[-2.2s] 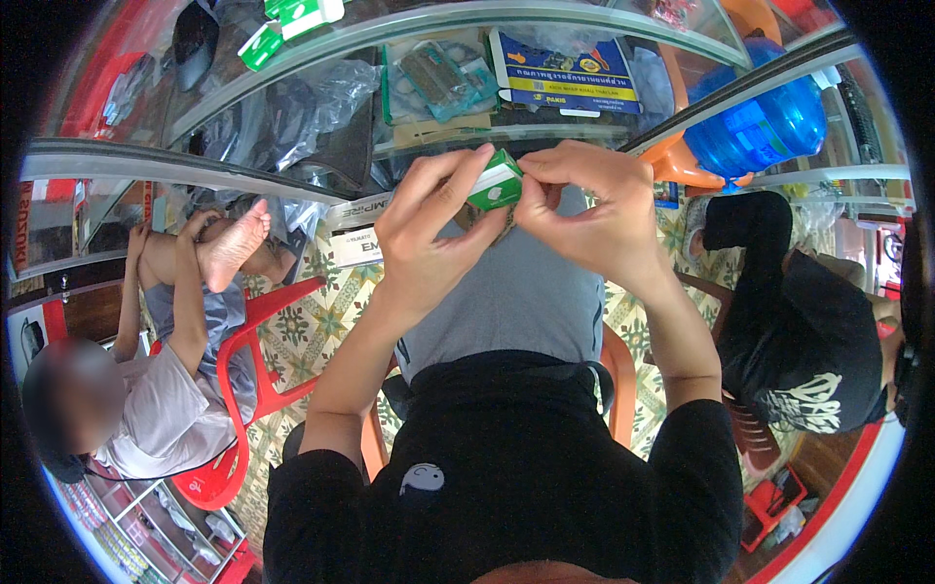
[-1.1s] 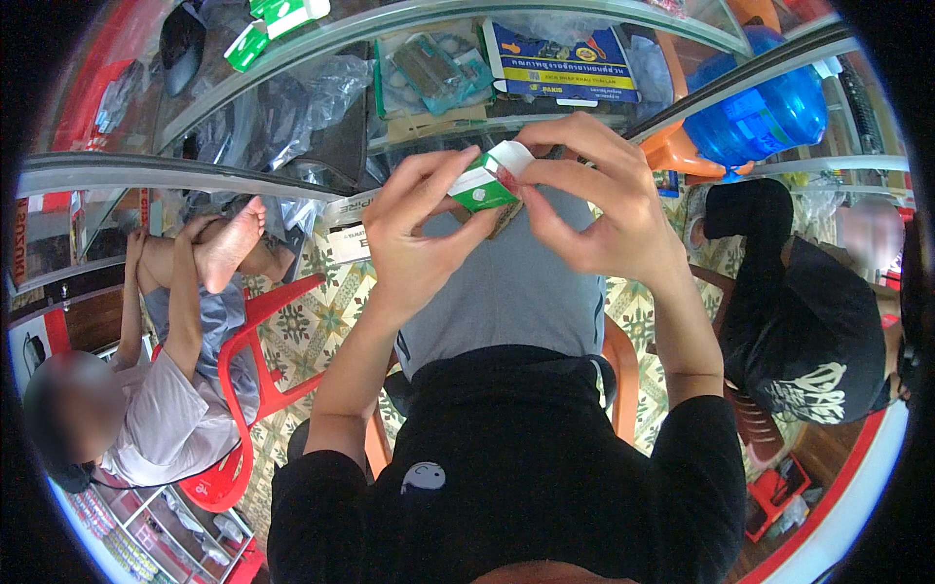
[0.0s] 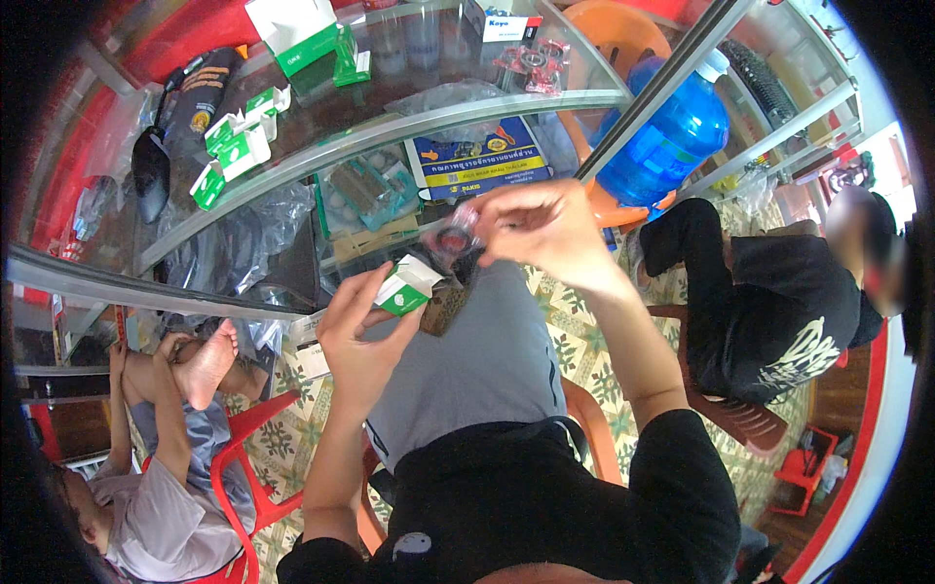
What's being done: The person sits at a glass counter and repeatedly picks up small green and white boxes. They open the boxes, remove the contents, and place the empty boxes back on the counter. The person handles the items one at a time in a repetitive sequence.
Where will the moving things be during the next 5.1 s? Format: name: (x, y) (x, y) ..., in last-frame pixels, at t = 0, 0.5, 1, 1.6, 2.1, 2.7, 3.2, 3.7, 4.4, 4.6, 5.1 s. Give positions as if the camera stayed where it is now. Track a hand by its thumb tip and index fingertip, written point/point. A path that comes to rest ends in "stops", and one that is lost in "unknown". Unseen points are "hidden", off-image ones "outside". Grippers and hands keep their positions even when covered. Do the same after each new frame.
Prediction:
small green and white box: (405, 289) (408, 297) (409, 305) (400, 294) (297, 217) (218, 123) hidden hidden hidden hidden hidden
small green and white box: (345, 45) (345, 45) (345, 45) (345, 45) (345, 45) (360, 43) (349, 176) (384, 270) (382, 293) (386, 270) (384, 289)
bearing in clear and red wrapper: (454, 238) (543, 42) (537, 48) hidden hidden hidden hidden hidden hidden hidden hidden
left hand: (416, 306)/(394, 260) (418, 316)/(394, 271) (419, 323)/(395, 279) (412, 313)/(380, 271) (315, 247)/(271, 196) (224, 114)/(213, 87) (345, 214)/(317, 153) (369, 281)/(358, 241) (343, 278)/(377, 263) (366, 284)/(373, 261) (372, 287)/(369, 258)
right hand: (485, 241)/(482, 237) (547, 37)/(550, 31) (535, 34)/(533, 25) (467, 36)/(468, 14) (352, 60)/(356, 14) (364, 67)/(368, 18) (378, 216)/(356, 129) (429, 321)/(409, 259) (411, 320)/(414, 293) (410, 294)/(418, 277) (418, 305)/(411, 292)

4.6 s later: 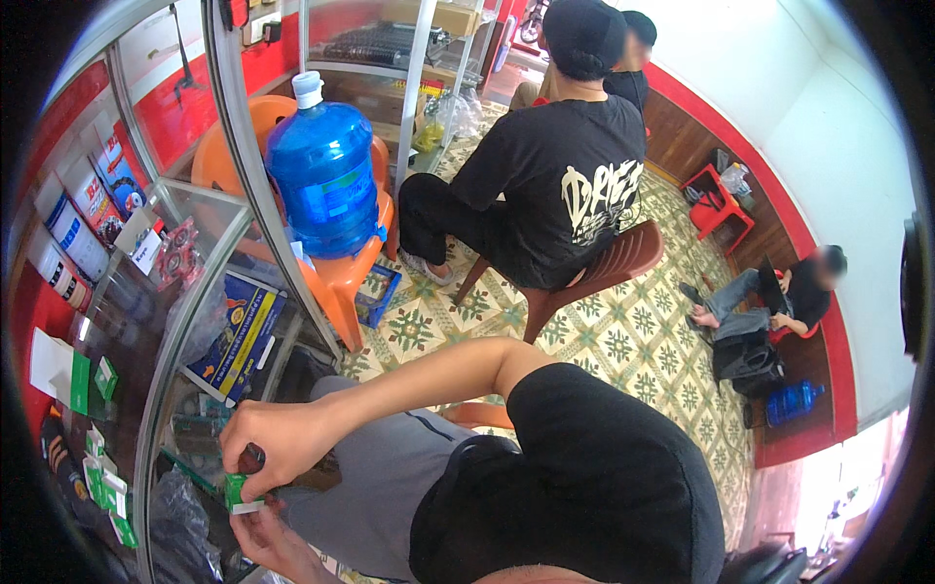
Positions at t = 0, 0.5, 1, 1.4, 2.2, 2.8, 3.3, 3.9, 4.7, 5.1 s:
small green and white box: (243, 493) (256, 505) (258, 507) (262, 505) (281, 504) (293, 496) (302, 488) (272, 489) (281, 506) (292, 510)
bearing in clear and red wrapper: hidden hidden hidden hidden hidden hidden hidden (255, 479) (248, 456) (199, 246)
left hand: (247, 512)/(238, 492) (253, 509)/(234, 492) (276, 504)/(231, 494) (279, 506)/(239, 495) (301, 506)/(261, 495) (320, 496)/(265, 486) (286, 494)/(295, 466) (283, 504)/(255, 483) (284, 524)/(265, 502) (297, 528)/(283, 513)
right hand: (256, 501)/(251, 485) (266, 503)/(257, 498) (261, 496)/(257, 494) (269, 495)/(268, 490) (284, 487)/(279, 480) (288, 479)/(264, 473) (285, 471)/(269, 471) (274, 479)/(260, 481) (252, 433)/(250, 434) (215, 233)/(213, 229)

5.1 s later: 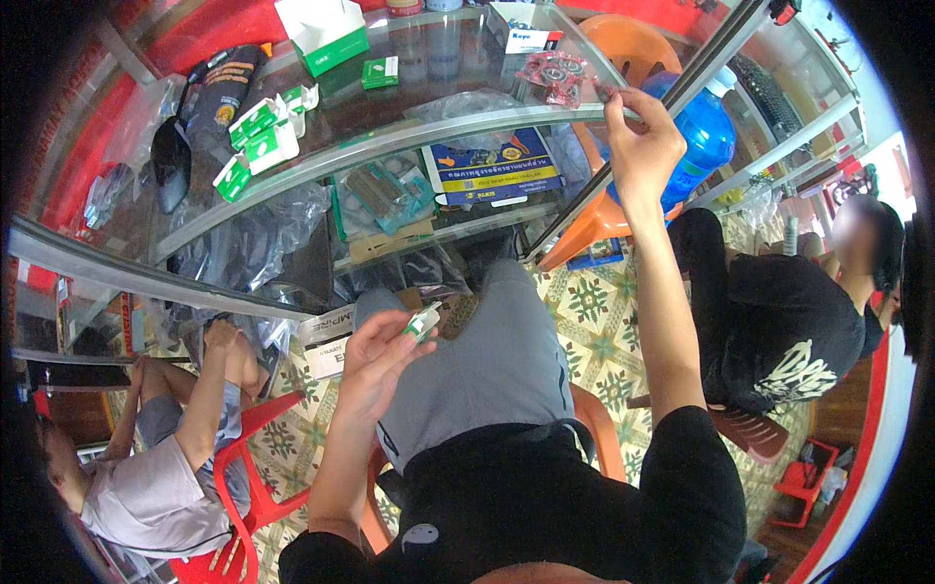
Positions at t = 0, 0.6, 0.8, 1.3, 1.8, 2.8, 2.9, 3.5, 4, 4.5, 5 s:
small green and white box: (422, 324) (341, 256) (246, 187) (223, 163) stops
small green and white box: (380, 73) (380, 73) (380, 73) (380, 73) (380, 73) (407, 278) (407, 282) (408, 282) (411, 284) (424, 285) (422, 285)
bearing in clear and red wrapper: (600, 91) (580, 96) stops
left hand: (407, 339)/(410, 316) (338, 282)/(320, 255) (264, 201)/(241, 181) (224, 154)/(215, 141) (325, 242)/(317, 227) (345, 288)/(391, 236) (362, 304)/(387, 238) (424, 324)/(374, 252) (422, 317)/(385, 261) (432, 318)/(397, 264) (428, 312)/(402, 265)
right hand: (616, 98)/(614, 92) (600, 102)/(601, 92) (597, 116)/(597, 106) (600, 144)/(599, 137) (439, 106)/(441, 75) (445, 290)/(383, 252) (445, 290)/(388, 253) (441, 278)/(425, 266) (444, 280)/(428, 265) (455, 273)/(444, 272) (448, 274)/(435, 263)

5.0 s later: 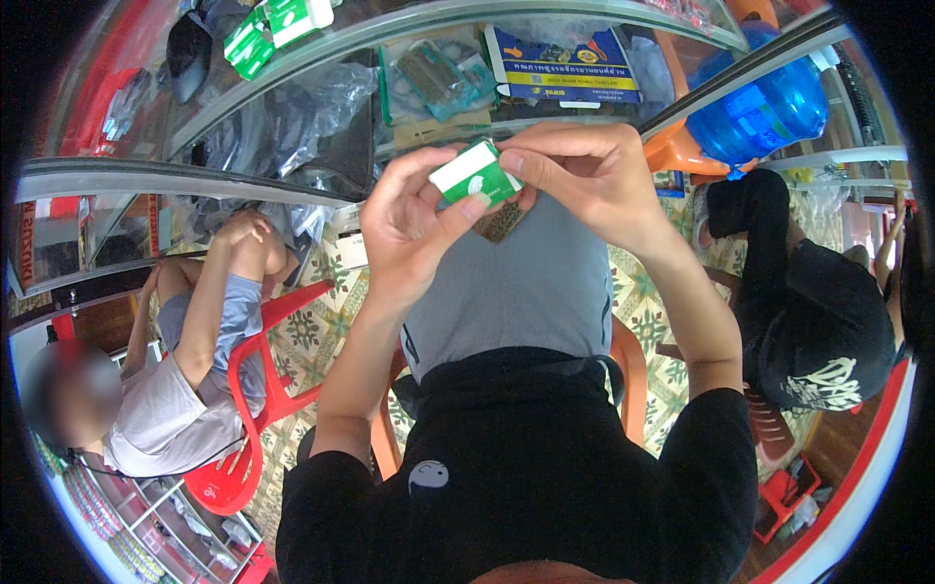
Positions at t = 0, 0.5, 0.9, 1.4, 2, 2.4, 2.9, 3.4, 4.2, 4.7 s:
small green and white box: (475, 177) (476, 178) (480, 187) (470, 176) (472, 189) (444, 177) (446, 190) (450, 186) outside outside
bearing in clear and red wrapper: hidden hidden hidden (493, 173) (498, 187) (559, 109) (691, 0) (679, 9) stops
left hand: (478, 210)/(453, 150) (464, 198)/(448, 160) (463, 200)/(457, 159) (449, 194)/(442, 154) (471, 208)/(460, 178) (430, 186)/(421, 158) (432, 199)/(424, 173) (457, 209)/(431, 164) (374, 3)/outside (448, 108)/(440, 68)
right hand: (510, 167)/(494, 152) (523, 157)/(506, 140) (529, 166)/(509, 147) (518, 197)/(514, 179) (510, 200)/(501, 188) (593, 115)/(584, 115) outside (687, 27)/(686, 12) (636, 113)/(637, 107) (627, 136)/(630, 129)

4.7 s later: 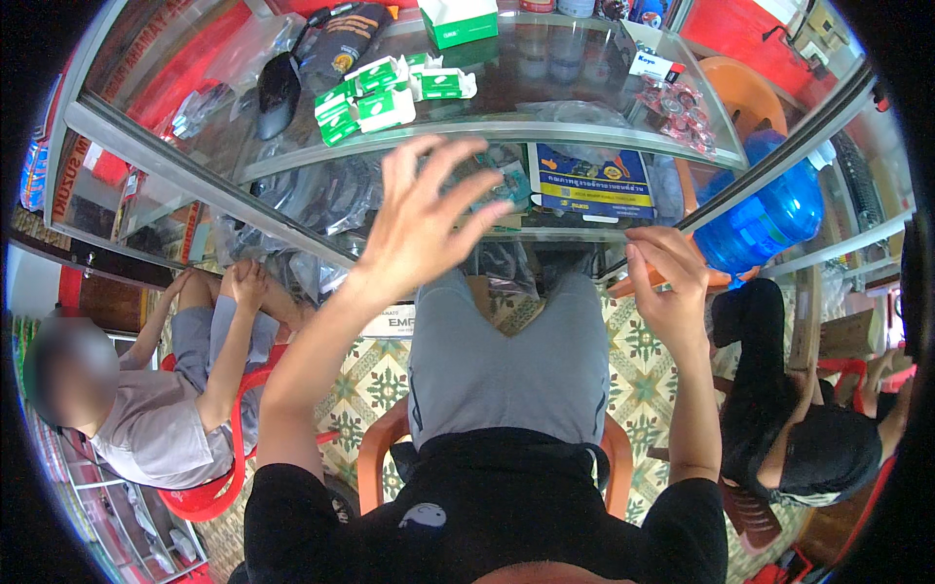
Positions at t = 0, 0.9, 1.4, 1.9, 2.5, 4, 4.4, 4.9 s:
larger green carton with white lid: (460, 19) (460, 19) (460, 19) (497, 12) (580, 35) (567, 29) (566, 28) (578, 26)
left hand: (493, 213)/(493, 179) (453, 242)/(455, 204) (453, 34)/(455, 4) (483, 35)/(489, 28) (568, 54)/(571, 34) (530, 49)/(530, 34) (532, 53)/(533, 36) (518, 43)/(512, 10)
right hand: (633, 250)/(636, 245) (623, 256)/(625, 248) (620, 271)/(625, 265) (634, 291)/(638, 290) (625, 248)/(629, 239) (576, 60)/(590, 57) (587, 63)/(594, 50) (618, 59)/(623, 33)

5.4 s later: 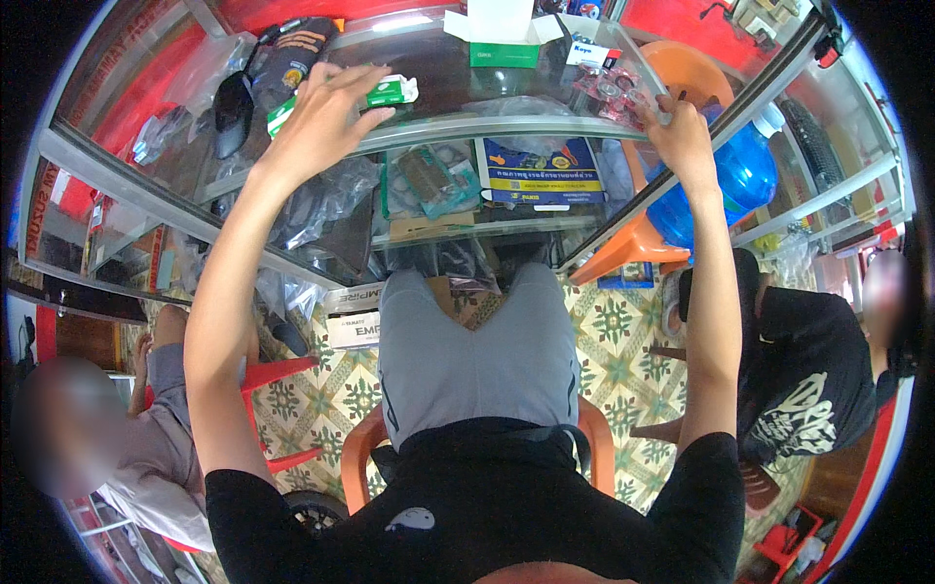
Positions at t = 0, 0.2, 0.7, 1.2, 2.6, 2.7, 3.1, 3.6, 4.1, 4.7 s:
small green and white box: (389, 92) (394, 92) (427, 107) (463, 239) (489, 256) (492, 252) (485, 260) (480, 265) (484, 274) (485, 283)
bearing in clear and red wrapper: (637, 112) (637, 112) (646, 119) (642, 121) (589, 179) (527, 222) (493, 252) (480, 262) (481, 264) (479, 269)
left hand: (380, 111)/(386, 67) (388, 108)/(395, 64) (435, 131)/(425, 73) (479, 274)/(438, 205) (499, 277)/(473, 227) (501, 276)/(479, 228) (495, 274)/(476, 234) (494, 277)/(474, 238) (504, 287)/(470, 237) (495, 292)/(492, 257)
right hand: (640, 106)/(652, 100) (637, 112)/(645, 107) (635, 118)/(650, 113) (637, 119)/(648, 117) (639, 164)/(631, 147) (599, 217)/(595, 182) (515, 260)/(523, 234) (499, 267)/(499, 240) (505, 281)/(499, 263) (513, 285)/(509, 265)

